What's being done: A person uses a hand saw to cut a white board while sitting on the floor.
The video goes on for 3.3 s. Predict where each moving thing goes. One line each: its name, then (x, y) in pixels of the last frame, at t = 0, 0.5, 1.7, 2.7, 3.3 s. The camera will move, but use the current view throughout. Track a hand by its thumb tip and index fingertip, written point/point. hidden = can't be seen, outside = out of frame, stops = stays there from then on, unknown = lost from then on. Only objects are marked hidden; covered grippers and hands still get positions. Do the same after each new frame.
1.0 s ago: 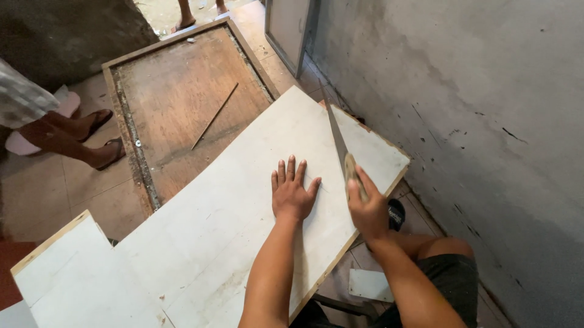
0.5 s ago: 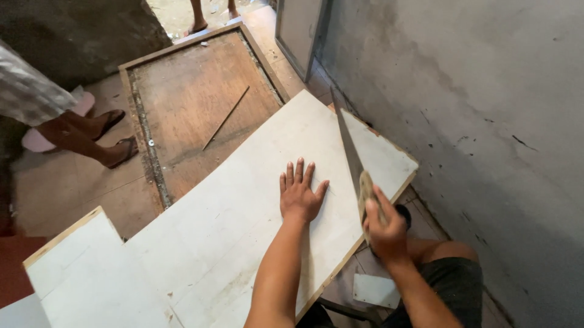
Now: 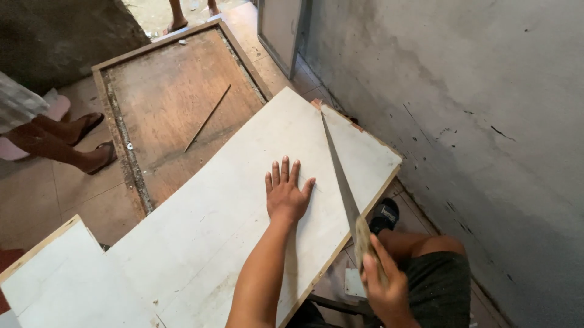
hand saw with wooden handle: (348, 199) (325, 119) (324, 118) (326, 129) (340, 188)
right hand: (367, 258)/(372, 237) (335, 146)/(339, 136) (332, 156)/(337, 140) (337, 157)/(343, 145) (352, 239)/(357, 220)

